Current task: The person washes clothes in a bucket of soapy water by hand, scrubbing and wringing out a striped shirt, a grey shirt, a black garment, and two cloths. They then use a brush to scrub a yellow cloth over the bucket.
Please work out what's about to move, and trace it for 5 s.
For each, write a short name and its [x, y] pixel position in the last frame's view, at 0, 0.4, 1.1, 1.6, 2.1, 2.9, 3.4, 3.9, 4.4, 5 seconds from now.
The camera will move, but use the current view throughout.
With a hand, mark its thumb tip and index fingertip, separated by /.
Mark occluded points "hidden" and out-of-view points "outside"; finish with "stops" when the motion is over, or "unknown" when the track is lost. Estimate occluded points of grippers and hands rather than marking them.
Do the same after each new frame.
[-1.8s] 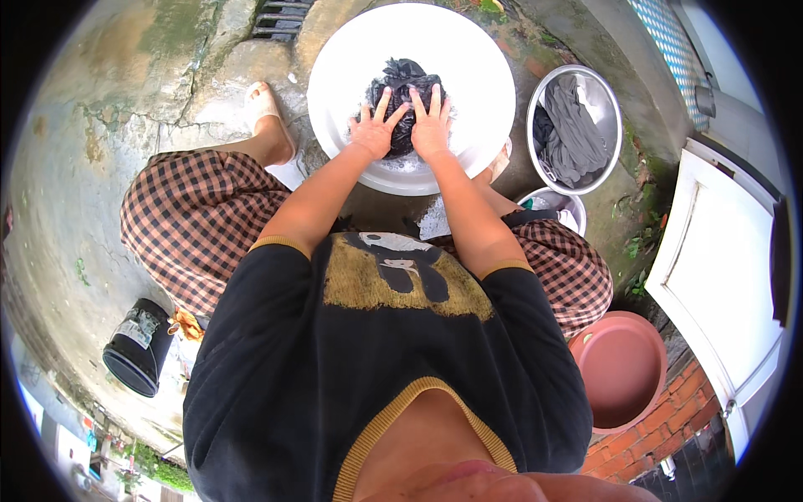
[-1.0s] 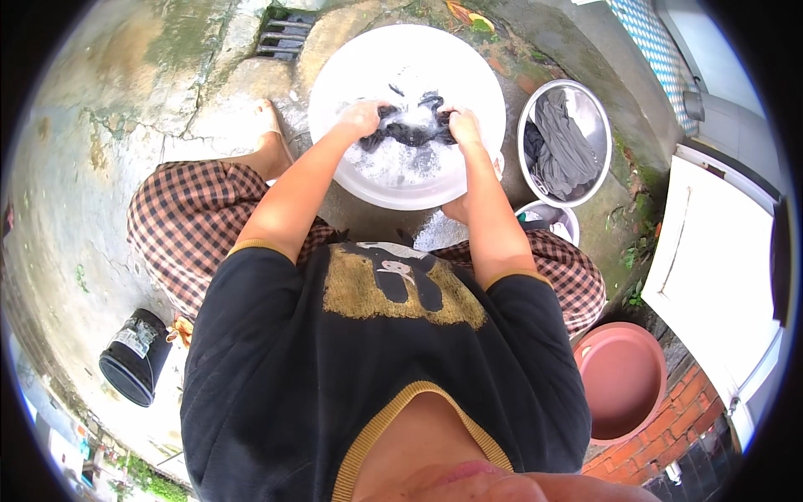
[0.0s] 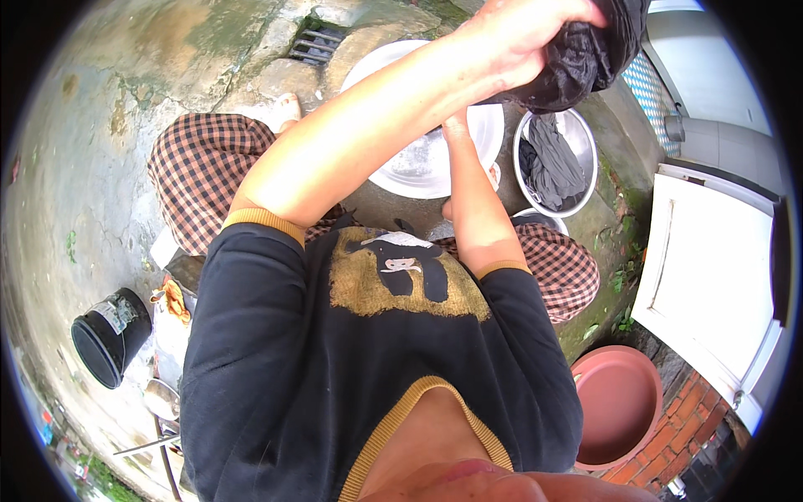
black garment: [580, 56] [420, 83] [420, 109] [409, 129] [401, 190] [448, 102] [435, 85] [440, 103] [448, 102] [454, 67]
left hand: [585, 1]/outside [382, 18]/[386, 6] [386, 107]/[376, 82] [408, 169]/[415, 121] [395, 171]/[391, 160] [424, 143]/[400, 86] [381, 56]/[381, 50] [406, 76]/[431, 74] [401, 127]/[406, 98] [420, 24]/[416, 15]
right hand: [416, 90]/[437, 71] [466, 90]/[481, 67] [440, 90]/[456, 67] [422, 135]/[429, 103] [415, 167]/[414, 159] [472, 87]/[484, 61] [501, 107]/[496, 94] [478, 119]/[458, 97] [495, 98]/[504, 88] [512, 60]/[500, 44]

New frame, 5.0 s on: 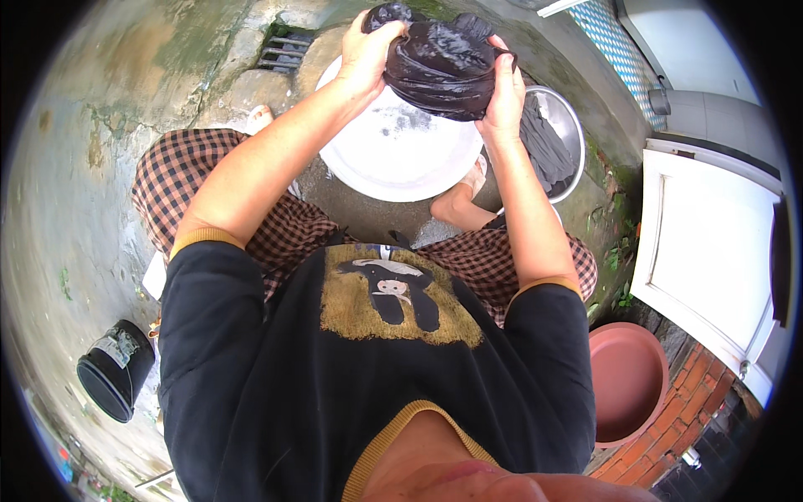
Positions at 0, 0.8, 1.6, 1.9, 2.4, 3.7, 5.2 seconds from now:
black garment: [442, 65] [481, 127] [459, 126] [568, 97] [556, 123] stops
green garment: [508, 211] [508, 211] [508, 211] [508, 211] [508, 211] [692, 257] [377, 122]
left hand: [406, 23]/[400, 14] [472, 122]/[488, 83] [446, 138]/[457, 109] [427, 125]/[435, 110] [395, 136]/[401, 129] [412, 120]/[430, 105] [376, 62]/[390, 43]
right hand: [504, 56]/[489, 39] [445, 81]/[430, 71] [466, 95]/[458, 98] [616, 83]/[608, 88] [551, 185]/[556, 178] [714, 289]/[719, 262] [383, 166]/[391, 145]

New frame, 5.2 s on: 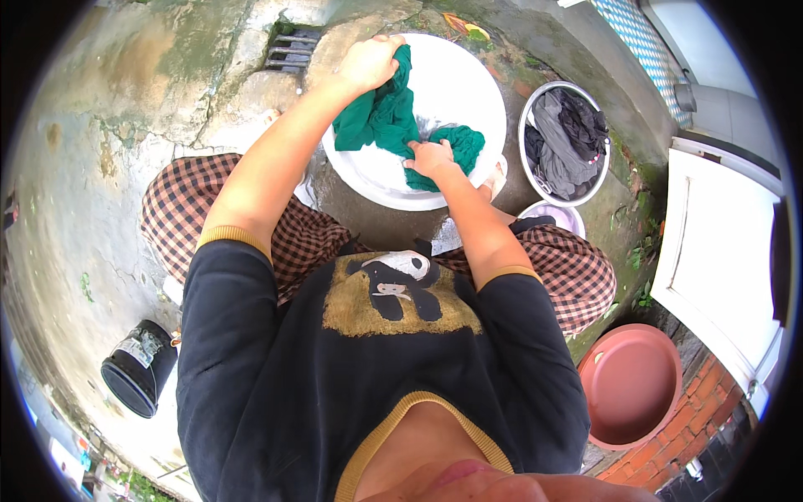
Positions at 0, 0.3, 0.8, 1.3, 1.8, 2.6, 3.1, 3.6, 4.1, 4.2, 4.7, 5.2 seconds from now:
green garment: [395, 123] [405, 122] [407, 122] [402, 119] [429, 126] [417, 147] [400, 118] [417, 117] [402, 126] [401, 103] [414, 118] [417, 166]
left hand: [391, 62]/[405, 41] [381, 79]/[402, 58] [387, 145]/[381, 131] [399, 103]/[407, 108] [386, 75]/[386, 74] [384, 101]/[386, 107] [389, 98]/[405, 94] [405, 104]/[409, 87] [387, 78]/[402, 85] [396, 77]/[413, 82] [396, 82]/[396, 86] [398, 130]/[397, 129]
right hand: [404, 165]/[412, 143] [415, 146]/[429, 140] [420, 142]/[424, 129] [370, 151]/[379, 147] [473, 140]/[467, 139] [417, 133]/[414, 119] [384, 122]/[390, 108] [428, 104]/[441, 82] [392, 112]/[391, 101] [374, 125]/[376, 117] [432, 86]/[439, 87] [418, 126]/[421, 122]

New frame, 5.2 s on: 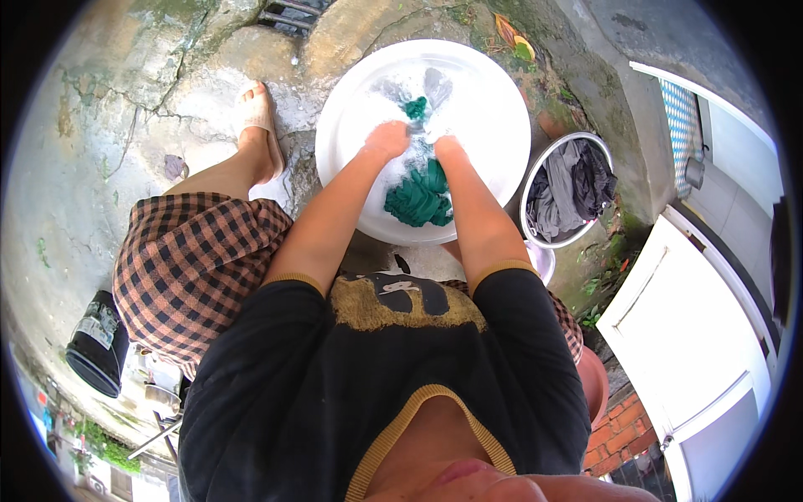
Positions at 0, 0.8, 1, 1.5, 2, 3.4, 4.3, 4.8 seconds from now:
green garment: [420, 186] [484, 137] [482, 142] [451, 125] [409, 101] [439, 150] [414, 163] [422, 155]
left hand: [406, 134]/[403, 128] [464, 147]/[441, 98] [427, 104]/[431, 95] [436, 83]/[457, 54] [389, 147]/[401, 129] [456, 131]/[458, 128] [397, 151]/[407, 134] [423, 103]/[412, 93]
right hand: [427, 131]/[429, 124] [548, 163]/[553, 140] [578, 182]/[582, 163] [493, 172]/[490, 167] [427, 145]/[427, 118] [457, 144]/[445, 143] [426, 146]/[442, 125] [425, 135]/[436, 119]

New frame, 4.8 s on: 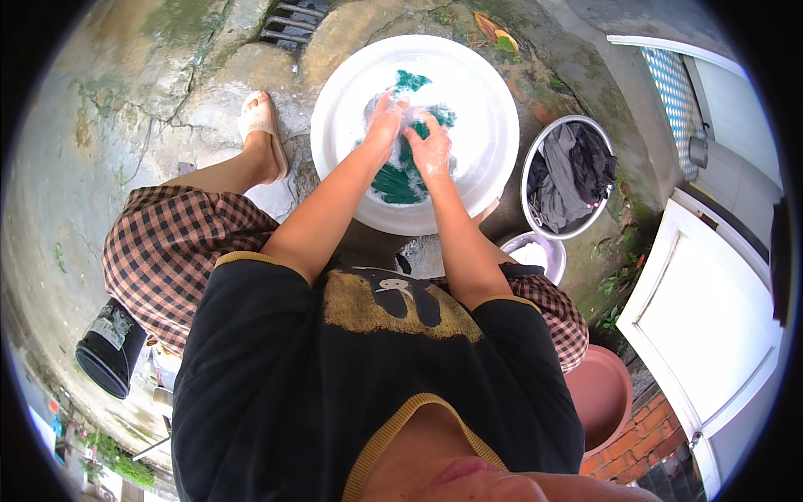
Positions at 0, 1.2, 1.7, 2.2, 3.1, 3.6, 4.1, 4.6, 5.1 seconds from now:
green garment: [408, 151] [433, 133] [414, 115] [396, 119] [498, 177] [415, 140] [426, 137] [440, 133] [469, 119]
left hand: [404, 99]/[395, 92] [417, 82]/[415, 84] [399, 192]/[420, 145] [368, 155]/[388, 135] [476, 163]/[468, 126] [407, 175]/[423, 130] [389, 159]/[392, 133] [421, 136]/[412, 90] [450, 78]/[451, 66]
right hand: [409, 131]/[419, 114] [467, 110]/[467, 107] [421, 146]/[457, 122] [422, 162]/[422, 153] [539, 226]/[546, 166] [434, 149]/[442, 120] [421, 159]/[422, 140] [449, 148]/[452, 110] [513, 139]/[507, 124]

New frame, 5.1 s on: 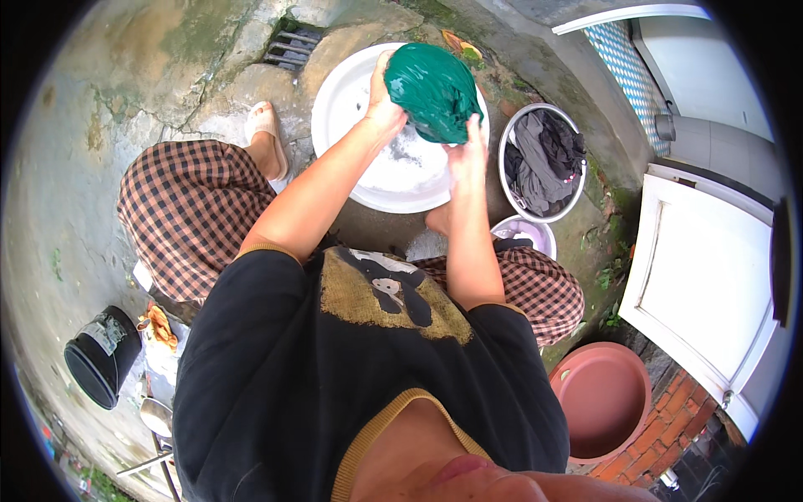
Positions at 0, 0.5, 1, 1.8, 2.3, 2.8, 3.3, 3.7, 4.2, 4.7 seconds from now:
green garment: [432, 90] [423, 105] [413, 116] [458, 102] [427, 163] [384, 167] [551, 143] [523, 173] stops
left hand: [412, 60]/[412, 52] [390, 92]/[399, 86] [383, 85]/[410, 96] [458, 100]/[457, 76] [439, 209]/[451, 199] [422, 220]/[425, 213] [454, 113]/[475, 100] [353, 126]/[357, 119] [342, 134]/[344, 122] [347, 126]/[341, 113]
right hand: [477, 114]/[471, 106] [491, 119]/[464, 97] [412, 122]/[429, 82] [475, 72]/[448, 63] [427, 112]/[411, 101] [375, 143]/[372, 139] [594, 152]/[587, 145] [490, 135]/[488, 128] [397, 130]/[395, 128] [437, 116]/[430, 111]

